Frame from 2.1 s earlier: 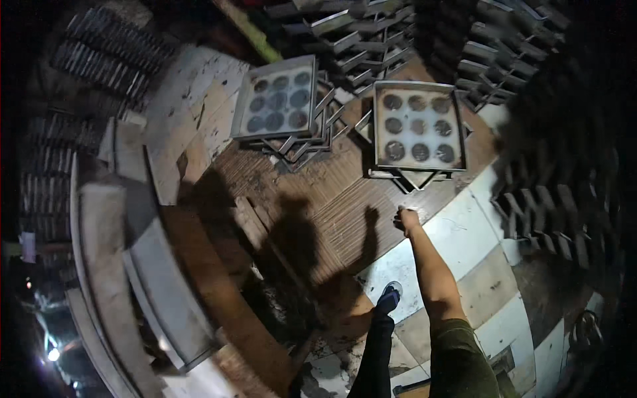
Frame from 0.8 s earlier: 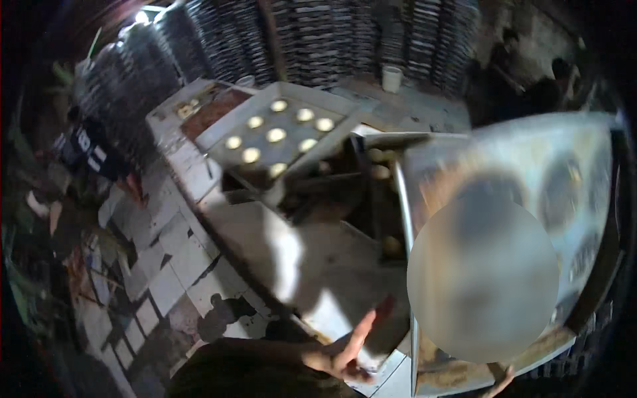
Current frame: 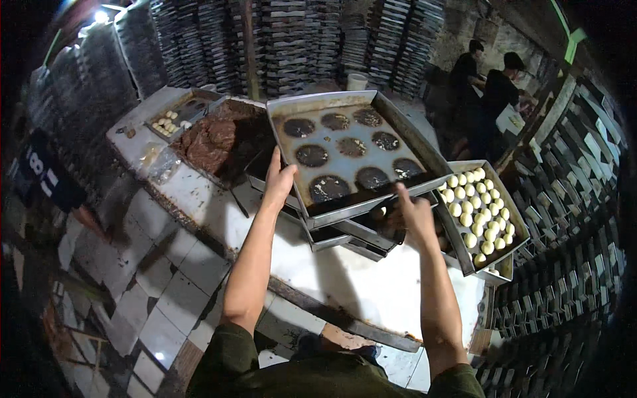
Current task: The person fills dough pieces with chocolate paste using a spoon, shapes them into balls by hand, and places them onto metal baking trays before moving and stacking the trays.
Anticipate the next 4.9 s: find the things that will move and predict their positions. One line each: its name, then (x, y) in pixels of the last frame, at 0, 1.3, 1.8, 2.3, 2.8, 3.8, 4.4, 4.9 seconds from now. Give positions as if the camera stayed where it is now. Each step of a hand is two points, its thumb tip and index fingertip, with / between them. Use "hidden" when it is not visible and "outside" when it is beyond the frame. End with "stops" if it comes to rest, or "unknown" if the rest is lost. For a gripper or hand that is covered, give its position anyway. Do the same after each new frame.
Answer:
metal baking tray with nine dark marks: (352, 151) (371, 165) (367, 172) (356, 165) (358, 163) (349, 155) stops
stack of metal trays with filled dough balls: (333, 219) (322, 213) (320, 223) (305, 225) (301, 211) (351, 220) stops
pale dough ball: hidden hidden hidden hidden hidden (481, 242) (322, 314) (224, 248)
left hand: (288, 165)/(276, 142) (274, 151)/(276, 152) (284, 158)/(283, 151) (261, 180)/(267, 164) (260, 173)/(267, 156) (307, 238)/(299, 211) (327, 309)/(334, 304) (219, 241)/(222, 237)
right hand: (403, 187)/(400, 195) (355, 258)/(362, 254) (340, 253)/(354, 254) (413, 243)/(412, 237) (328, 213)/(352, 209) (472, 240)/(476, 236) (330, 315)/(335, 312) (242, 204)/(246, 197)

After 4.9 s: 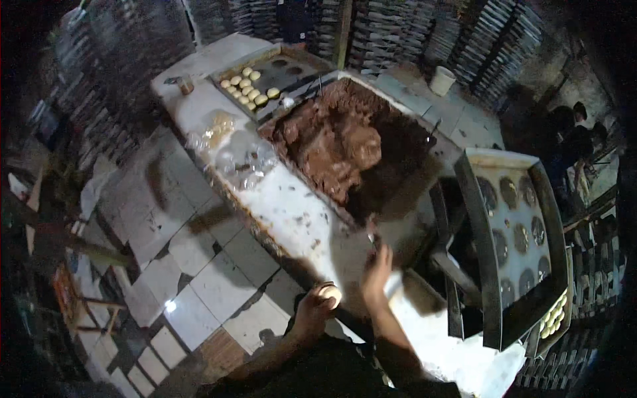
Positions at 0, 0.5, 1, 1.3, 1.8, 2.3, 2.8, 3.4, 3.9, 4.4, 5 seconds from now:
metal spoon: (374, 237) (340, 175) (373, 230) (369, 240) (369, 240) (369, 240) (369, 240) (369, 240) (369, 240) (363, 243) (351, 210)
pale dough ball: (329, 296) (297, 231) (314, 216) (357, 295) (463, 372) (481, 376) (506, 363) (506, 298) stops
pale dough ball: hidden hidden hidden hidden hidden hidden hidden (558, 317) (408, 376) (321, 290) (315, 243)
left hand: (334, 297)/(333, 286) (291, 235)/(299, 226) (301, 222)/(300, 194) (351, 285)/(351, 264) (467, 366)/(468, 359) (426, 370)/(430, 356) (425, 369)/(427, 357) (423, 389)/(424, 377) (416, 371)/(422, 365) (325, 295)/(327, 284) (300, 240)/(307, 236)
right hand: (370, 250)/(374, 239) (344, 178)/(342, 176) (376, 246)/(377, 235) (356, 296)/(359, 287) (457, 382)/(467, 373) (479, 367)/(481, 365) (503, 363)/(510, 354) (551, 311)/(554, 309) outside/(424, 397) (362, 252)/(371, 239) (348, 218)/(350, 206)

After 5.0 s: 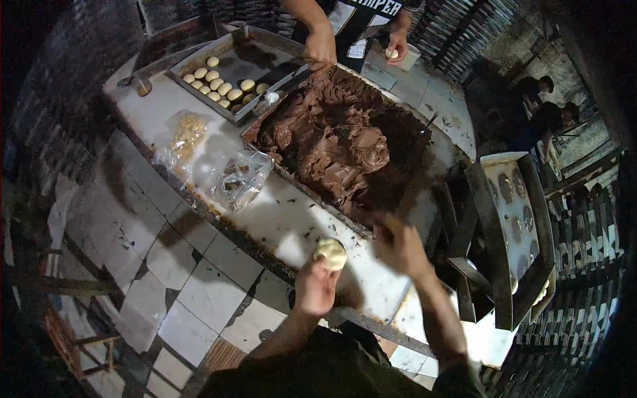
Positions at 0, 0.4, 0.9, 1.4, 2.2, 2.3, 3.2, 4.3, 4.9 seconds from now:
metal spoon: (376, 225) (389, 239) (407, 262) (407, 262) (407, 262) (407, 262) (407, 262) (393, 213) (365, 234)
pale dough ball: (329, 255) (342, 245) (408, 320) (482, 339) (469, 355) (483, 359) (527, 265) stops
pale dough ball: hidden hidden hidden hidden hidden hidden (529, 264) (379, 294) (342, 228)
left hand: (321, 260)/(327, 253) (328, 252)/(326, 221) (397, 313)/(403, 299) (480, 340)/(484, 332) (448, 352)/(458, 332) (443, 352)/(453, 329) (443, 373)/(439, 357) (381, 308)/(376, 272) (316, 217)/(337, 212)
right hand: (373, 234)/(374, 221) (393, 260)/(393, 248) (410, 331)/(416, 320) (474, 357)/(479, 350) (458, 355)/(463, 347) (479, 354)/(481, 347) (528, 270)/(529, 266) (395, 231)/(397, 210) (379, 250)/(373, 236)

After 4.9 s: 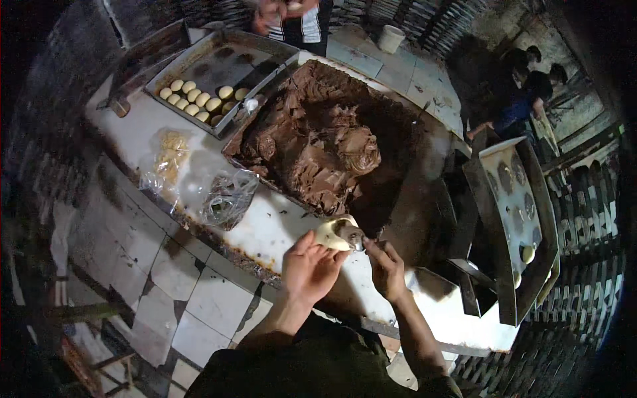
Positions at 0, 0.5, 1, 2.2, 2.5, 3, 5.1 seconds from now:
metal spoon: (358, 242) (389, 257) (391, 261) (391, 261) (391, 261) (391, 261) (389, 245)
pale dough ball: (335, 233) (371, 302) (456, 344) (498, 329) (548, 239) (540, 240) (540, 240)
pale dough ball: hidden hidden hidden hidden hidden (533, 246) (352, 274)
left hand: (306, 232)/(327, 224) (372, 301)/(373, 276) (461, 348)/(462, 334) (447, 346)/(450, 336) (447, 348)/(448, 337) (438, 370)/(437, 359) (360, 282)/(348, 245)
right hand: (374, 255)/(368, 242) (388, 275)/(382, 275) (466, 350)/(469, 341) (496, 330)/(501, 321) (548, 240)/(552, 231) (538, 246)/(540, 243) (400, 260)/(403, 252)

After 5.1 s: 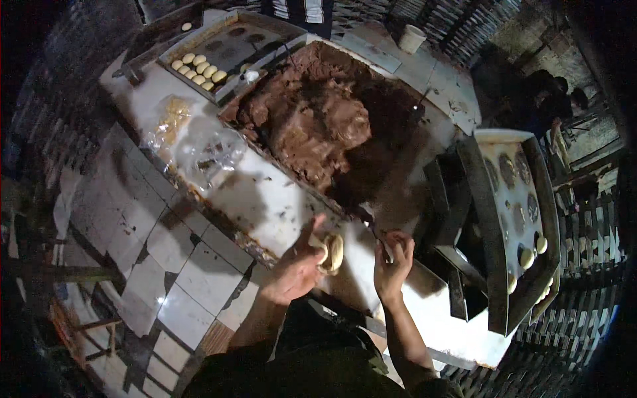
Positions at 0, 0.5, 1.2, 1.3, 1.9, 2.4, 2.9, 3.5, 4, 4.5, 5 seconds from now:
pale dough ball: (329, 253) (433, 337) (475, 355) (473, 358) (486, 351) (468, 323) (464, 324) (540, 239) (504, 227) stops
pale dough ball: hidden hidden hidden hidden hidden hidden hidden hidden (538, 272) (434, 353) (330, 299)
left hand: (325, 253)/(321, 215) (431, 339)/(430, 316) (480, 358)/(483, 349) (480, 363)/(481, 355) (492, 354)/(495, 345) (465, 328)/(472, 313) (422, 339)/(424, 335) (423, 339)/(422, 333) (413, 355)/(408, 350) (439, 341)/(441, 332) (326, 296)/(328, 284)
right hand: (379, 241)/(385, 234) (436, 352)/(439, 344) (475, 366)/(482, 362) (480, 363)/(484, 359) (487, 350)/(491, 347) (478, 319)/(477, 314) (462, 319)/(459, 322) (537, 250)/(545, 228) (535, 268)/(538, 267) (433, 365)/(436, 356) (362, 237)/(368, 225)

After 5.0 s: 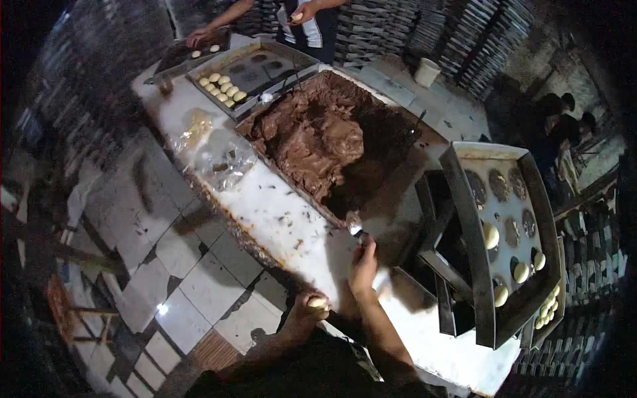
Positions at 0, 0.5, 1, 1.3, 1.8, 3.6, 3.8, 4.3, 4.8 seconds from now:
metal spoon: (358, 233) (344, 225) (327, 216) (361, 227) (373, 241) stops
pale dough ball: (317, 303) (351, 275) (314, 220) (318, 247) (386, 326) (534, 278) (494, 224) (471, 202) (454, 190)
left hand: (314, 299)/(318, 290) (336, 282)/(346, 254) (271, 196)/(293, 191) (293, 228)/(298, 201) (393, 320)/(401, 303) (414, 357)/(423, 348) (420, 356)/(426, 345) (414, 383)/(417, 367) (386, 381)/(385, 371)
right hand: (355, 250)/(362, 240) (385, 189)/(389, 186) (346, 247)/(338, 227) (367, 250)/(379, 237) (403, 347)/(406, 335) (539, 285)/(543, 269) (513, 229)/(516, 220) (498, 235)/(500, 210) (531, 273)/(531, 270)

